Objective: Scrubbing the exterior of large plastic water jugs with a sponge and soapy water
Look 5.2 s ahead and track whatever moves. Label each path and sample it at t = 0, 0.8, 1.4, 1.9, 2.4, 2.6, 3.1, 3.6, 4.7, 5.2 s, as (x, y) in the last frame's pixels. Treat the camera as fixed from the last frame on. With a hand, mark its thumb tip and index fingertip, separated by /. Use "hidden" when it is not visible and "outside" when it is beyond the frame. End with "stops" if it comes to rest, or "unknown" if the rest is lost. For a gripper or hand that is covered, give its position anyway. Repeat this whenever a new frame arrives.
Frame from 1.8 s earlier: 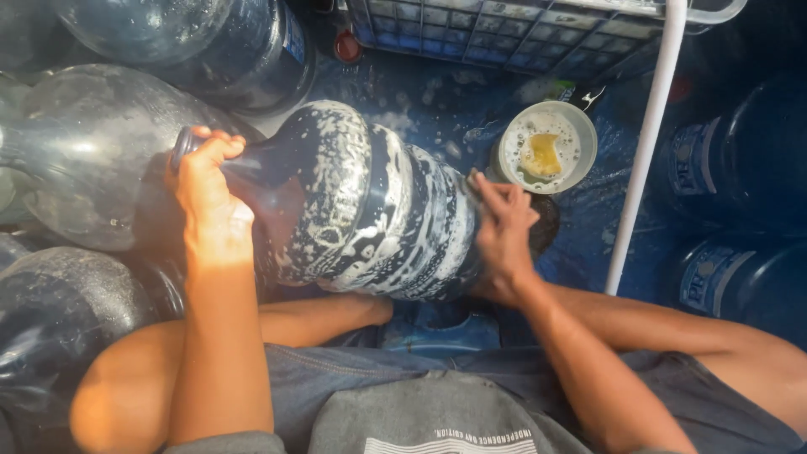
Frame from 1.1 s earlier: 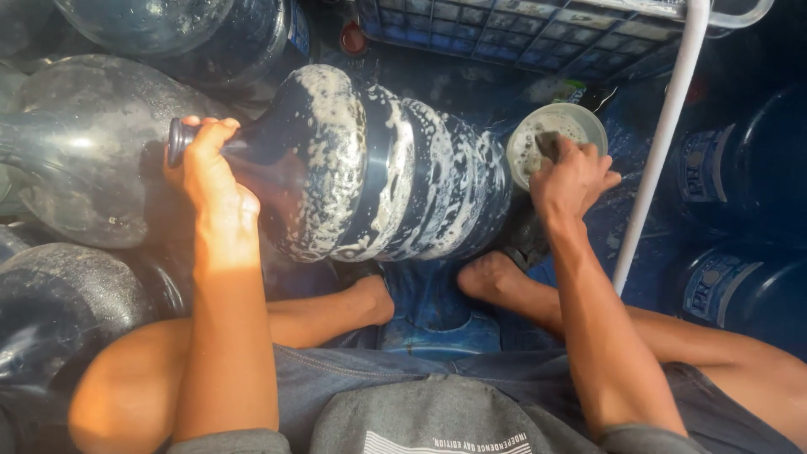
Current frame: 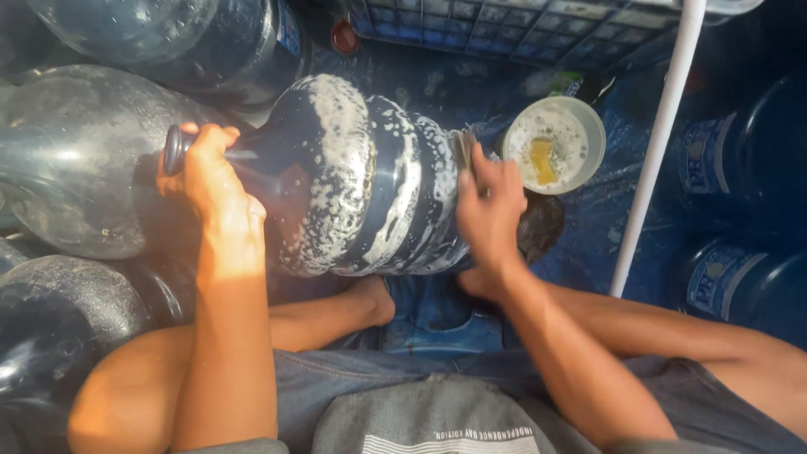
soapy blue water jug: (353, 179) (361, 181) (354, 202) (357, 201) (359, 171) (353, 175) (346, 184) (342, 194) (346, 208) (351, 166)
dark scrubbing sponge: (467, 151) (439, 231) (468, 179) (480, 178) (479, 184) (472, 163) (489, 190) (470, 182) (492, 207) (542, 154)
left hand: (235, 129)/(182, 136) (235, 131)/(202, 125) (252, 143)/(220, 123) (258, 140)/(221, 122) (254, 174)/(207, 141) (247, 161)/(203, 128) (240, 142)/(197, 128) (256, 148)/(216, 125) (256, 154)/(216, 137) (257, 137)/(212, 115)
right hand: (464, 175)/(473, 149) (451, 247)/(437, 231) (476, 208)/(470, 172) (487, 202)/(488, 171) (470, 207)/(482, 180) (469, 190)/(478, 161) (485, 215)/(492, 183) (464, 209)/(476, 175) (503, 230)/(494, 205) (548, 174)/(542, 161)

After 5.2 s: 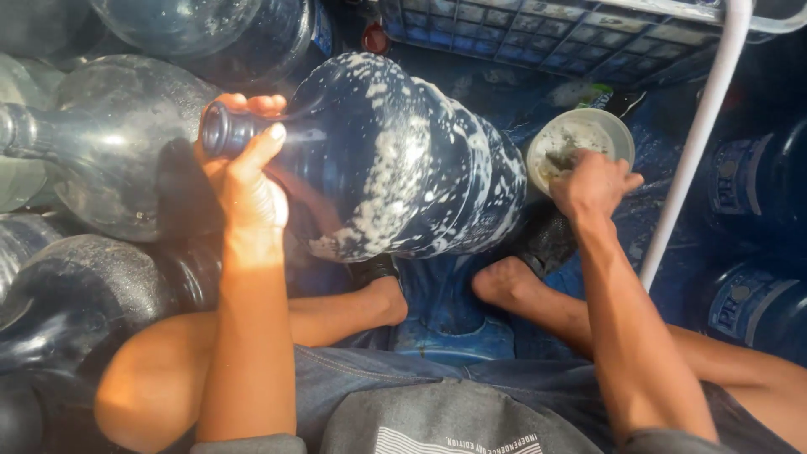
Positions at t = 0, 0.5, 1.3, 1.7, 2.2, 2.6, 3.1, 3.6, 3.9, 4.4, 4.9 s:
soapy blue water jug: (376, 161) (372, 158) (374, 177) (367, 179) (370, 196) (366, 195) (357, 193) (374, 182) (364, 176) (368, 173) (370, 180)
dark scrubbing sponge: (562, 156) (443, 204) (444, 145) (455, 175) (434, 120) (471, 166) (503, 211) (559, 147) (571, 171) (481, 226) (482, 226)
left hand: (283, 129)/(240, 105) (257, 125)/(231, 117) (288, 149)/(250, 131) (287, 147)/(251, 122) (300, 152)/(262, 126) (294, 148)/(259, 125) (241, 149)/(220, 130) (250, 187)/(221, 144) (245, 136)/(202, 106) (245, 136)/(221, 120) (261, 136)/(228, 124)
right hand: (568, 177)/(562, 164) (434, 230)/(447, 201) (438, 189)/(451, 129) (446, 206)/(463, 157) (445, 142)/(444, 120) (469, 196)/(478, 155) (495, 252)/(499, 215) (570, 175)/(569, 145) (571, 175)/(586, 175) (462, 253)/(488, 220) (483, 251)/(491, 219)

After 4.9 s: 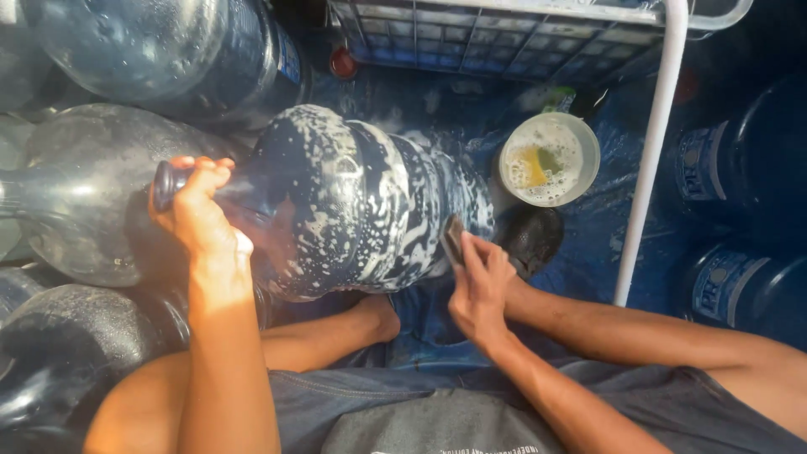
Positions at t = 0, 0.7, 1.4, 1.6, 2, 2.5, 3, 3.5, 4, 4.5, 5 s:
soapy blue water jug: (338, 204) (339, 215) (339, 211) (339, 219) (330, 217) (325, 217) (336, 211) (328, 214) (320, 206) (324, 209) (327, 209)
dark scrubbing sponge: (453, 240) (473, 196) (461, 249) (462, 204) (452, 233) (450, 226) (448, 268) (472, 209) (455, 204) (460, 194) (440, 176)
left hand: (224, 171)/(190, 162) (250, 177)/(213, 159) (246, 172)/(215, 162) (256, 211)/(228, 180) (228, 169)/(198, 155) (222, 164)/(180, 157) (220, 165)/(186, 163) (245, 194)/(203, 169) (244, 157)/(207, 137) (242, 150)/(197, 137) (226, 146)/(199, 134)
right hand: (456, 264)/(459, 233) (480, 225)/(477, 190) (448, 274)/(466, 239) (461, 225)/(468, 199) (450, 257)/(455, 224) (455, 258)/(454, 221) (454, 291)/(444, 271) (472, 238)/(475, 203) (452, 223)/(462, 196) (466, 215)/(463, 182) (456, 201)/(441, 167)

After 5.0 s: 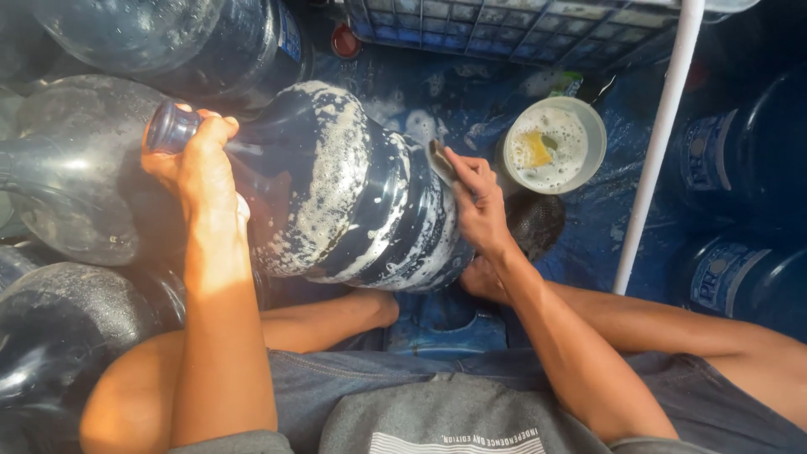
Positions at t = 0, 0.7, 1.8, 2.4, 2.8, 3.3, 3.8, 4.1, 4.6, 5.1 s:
soapy blue water jug: (325, 193) (330, 193) (316, 191) (326, 194) (323, 194) (318, 192) (328, 186) (335, 191) (335, 191) (351, 201)
dark scrubbing sponge: (440, 161) (421, 231) (466, 185) (444, 155) (476, 215) (464, 211) (458, 245) (470, 157) (463, 185) (476, 182)
left hand: (220, 125)/(193, 111) (227, 131)/(186, 122) (199, 139)/(153, 131) (207, 140)/(161, 134) (203, 145)/(166, 139) (192, 150)/(154, 153) (190, 159)/(158, 183) (229, 146)/(196, 143) (250, 143)/(202, 116) (270, 151)/(228, 135)
right hand: (456, 187)/(442, 152) (427, 254)/(418, 232) (465, 207)/(469, 180) (458, 169)/(446, 152) (478, 240)/(480, 209) (465, 234)/(467, 195) (438, 262)/(464, 235) (476, 164)/(475, 151) (458, 211)/(470, 176) (475, 194)/(477, 175)

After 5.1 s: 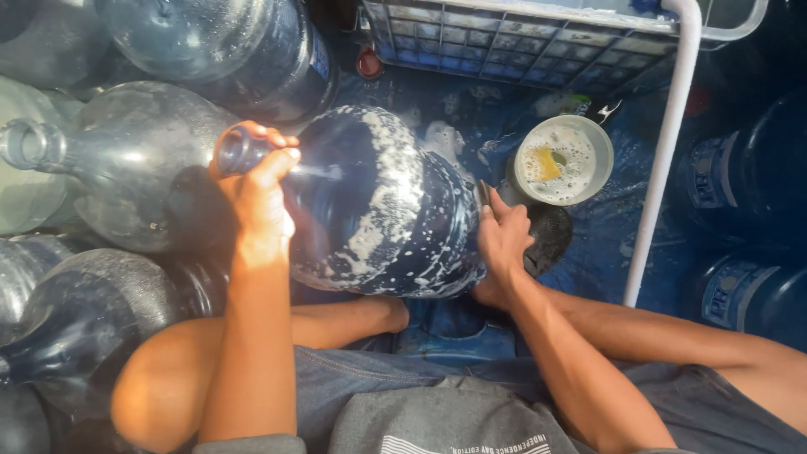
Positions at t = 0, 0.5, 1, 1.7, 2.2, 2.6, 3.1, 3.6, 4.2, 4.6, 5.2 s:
soapy blue water jug: (368, 204) (389, 185) (519, 171) (472, 176) (464, 201) (459, 192) (437, 190) (432, 184) (437, 187) (433, 200) (419, 200)
dark scrubbing sponge: (484, 197) (628, 148) (733, 54) (583, 53) (412, 191) (379, 154) (358, 243) (370, 131) (358, 100) (361, 106) (400, 221)
left hand: (298, 155)/(262, 138) (193, 193)/(158, 144) (279, 173)/(295, 178) (395, 65)/(427, 44) (400, 123)/(420, 74) (376, 87)/(396, 61) (329, 87)/(355, 69) (332, 107)/(338, 73) (342, 104)/(348, 84) (348, 124)/(358, 82) (317, 124)/(334, 97)
right hand: (483, 207)/(485, 190) (625, 171)/(636, 146) (721, 106)/(716, 65) (574, 112)/(596, 31) (504, 230)/(413, 187) (456, 193)/(385, 140) (436, 242)/(354, 239) (435, 151)/(367, 119) (440, 94)/(356, 89) (456, 126)/(364, 95) (459, 238)/(394, 225)

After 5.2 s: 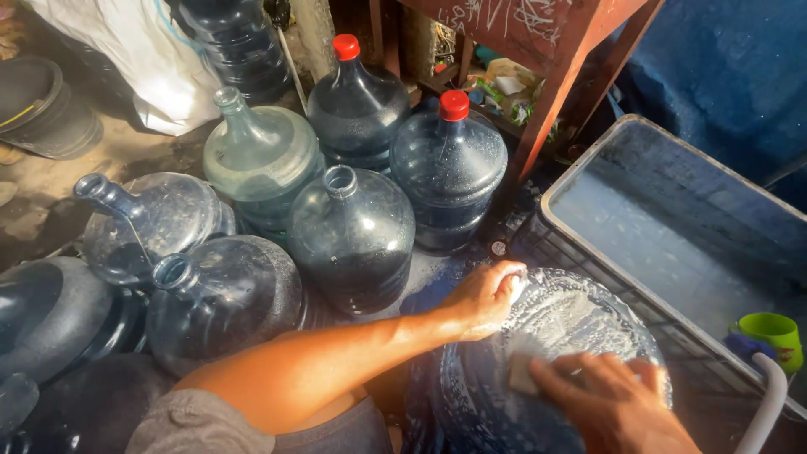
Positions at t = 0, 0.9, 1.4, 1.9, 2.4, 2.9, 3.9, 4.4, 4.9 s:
soapy blue water jug: (545, 368) (537, 363) (527, 368) (528, 360) (526, 360) (531, 361) (538, 356) (542, 361) (530, 368)
dark scrubbing sponge: (525, 373) (532, 363) (579, 299) (564, 362) (535, 383) (556, 382) (564, 378) (506, 360) (534, 313)
left hand: (511, 280)/(519, 271) (500, 281)/(514, 263) (512, 288)/(515, 270) (497, 275)/(507, 259) (492, 272)/(508, 254) (495, 280)/(514, 260) (505, 271)/(518, 257) (503, 275)/(517, 262) (503, 281)/(514, 263)
right hand: (562, 416)/(524, 374) (616, 398)/(529, 357) (620, 356)/(581, 297) (613, 397)/(570, 358) (607, 425)/(551, 372) (635, 430)/(566, 380) (606, 417)/(570, 357) (575, 417)/(527, 338) (598, 367)/(542, 306)

